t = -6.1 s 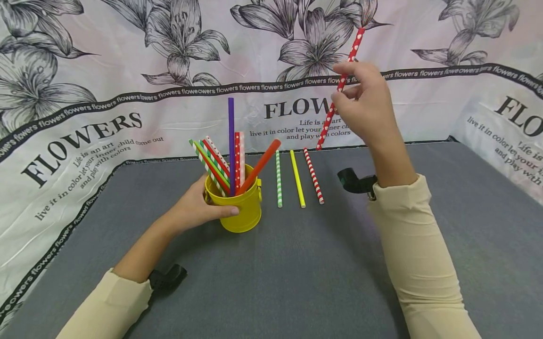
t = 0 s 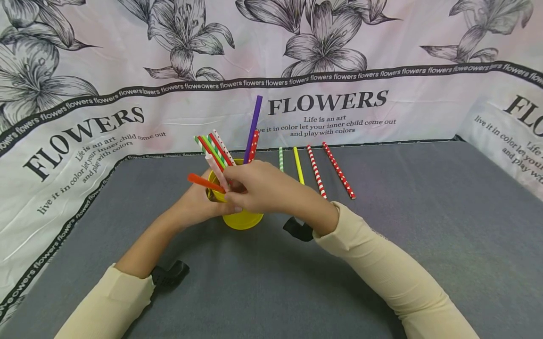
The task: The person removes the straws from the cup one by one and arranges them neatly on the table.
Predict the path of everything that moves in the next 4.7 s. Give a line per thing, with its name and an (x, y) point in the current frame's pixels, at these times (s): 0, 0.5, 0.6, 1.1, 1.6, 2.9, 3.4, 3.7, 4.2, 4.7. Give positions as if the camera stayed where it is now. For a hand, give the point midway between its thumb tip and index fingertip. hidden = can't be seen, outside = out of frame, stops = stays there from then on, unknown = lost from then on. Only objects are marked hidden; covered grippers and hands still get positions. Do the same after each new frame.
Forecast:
pale pink patterned straw: (222, 179) (222, 177) (222, 175) (221, 166) (239, 132) (350, 99) (363, 123) (363, 136) (363, 152) (364, 162)
right hand: (232, 196) (231, 196) (231, 194) (230, 184) (244, 151) (350, 96) (364, 122) (364, 136) (365, 153) (365, 162)

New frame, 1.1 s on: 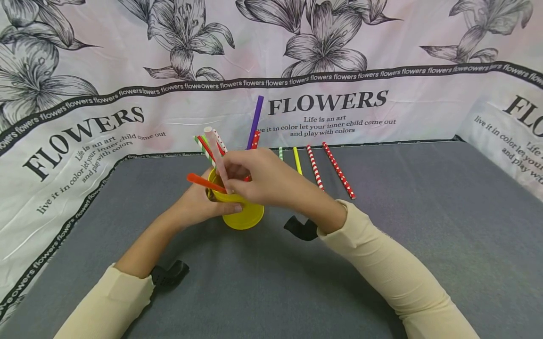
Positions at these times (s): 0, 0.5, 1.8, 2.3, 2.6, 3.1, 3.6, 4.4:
pale pink patterned straw: (221, 166) (240, 132) (350, 100) (363, 123) (363, 136) (363, 152) (364, 162) (365, 169)
right hand: (230, 184) (244, 151) (350, 96) (364, 122) (364, 137) (365, 153) (365, 162) (361, 158)

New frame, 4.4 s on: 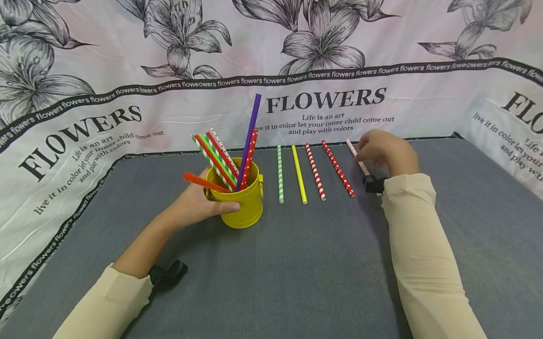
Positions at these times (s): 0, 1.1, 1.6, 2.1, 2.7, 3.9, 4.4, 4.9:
red straw with white stars: (249, 160) (249, 160) (245, 161) (248, 160) (241, 166) (226, 171) (229, 141) (253, 108)
right hand: (360, 156) (270, 141) (260, 143) (256, 141) (244, 145) (230, 187) (233, 158) (255, 117)

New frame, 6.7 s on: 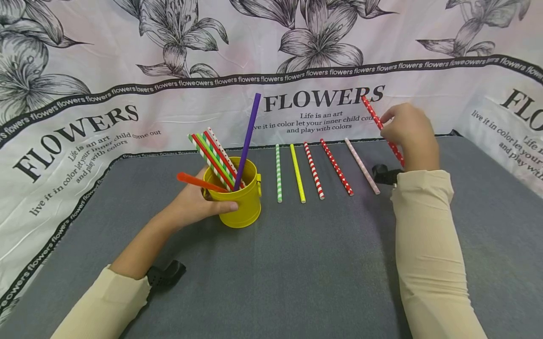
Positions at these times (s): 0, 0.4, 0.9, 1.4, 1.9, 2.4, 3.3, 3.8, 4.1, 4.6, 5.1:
red straw with white stars: (384, 133) (383, 147) (382, 161) stops
long purple straw: (247, 145) (247, 145) (247, 145) (247, 145) (247, 145) (247, 145) (247, 144) (243, 131) (252, 116) (269, 95) (289, 83)
right hand: (388, 130) (386, 150) (383, 160) (381, 159) (353, 127) (312, 123) (246, 153) (242, 143) (248, 125) (265, 107) (288, 92)

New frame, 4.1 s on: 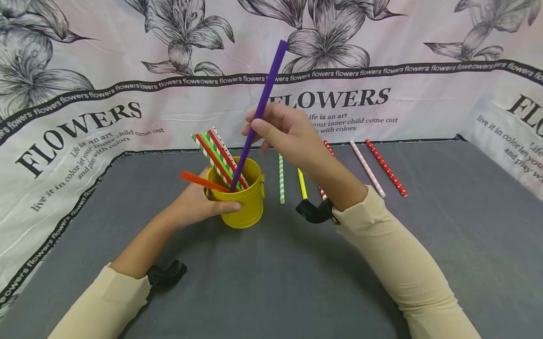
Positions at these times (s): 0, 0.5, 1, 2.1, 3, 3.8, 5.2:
long purple straw: (258, 117) (275, 96) (297, 84) (327, 130) (374, 150) (407, 164) (419, 177)
right hand: (254, 125) (271, 108) (295, 93) (328, 131) (371, 151) (405, 165) (418, 180)

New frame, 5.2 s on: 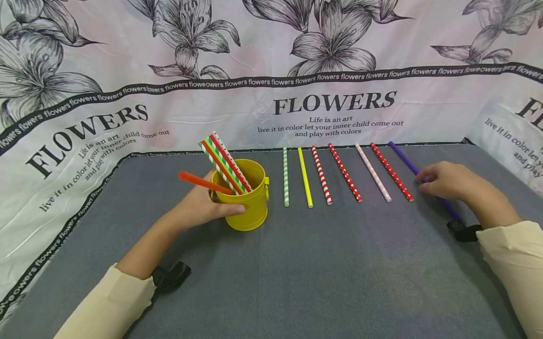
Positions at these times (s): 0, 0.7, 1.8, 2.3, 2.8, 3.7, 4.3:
long orange straw: (210, 185) (210, 185) (211, 184) (207, 192) (231, 175) (267, 120) (277, 93)
right hand: (424, 184) (367, 178) (229, 203) (224, 195) (230, 191) (247, 157) (269, 151)

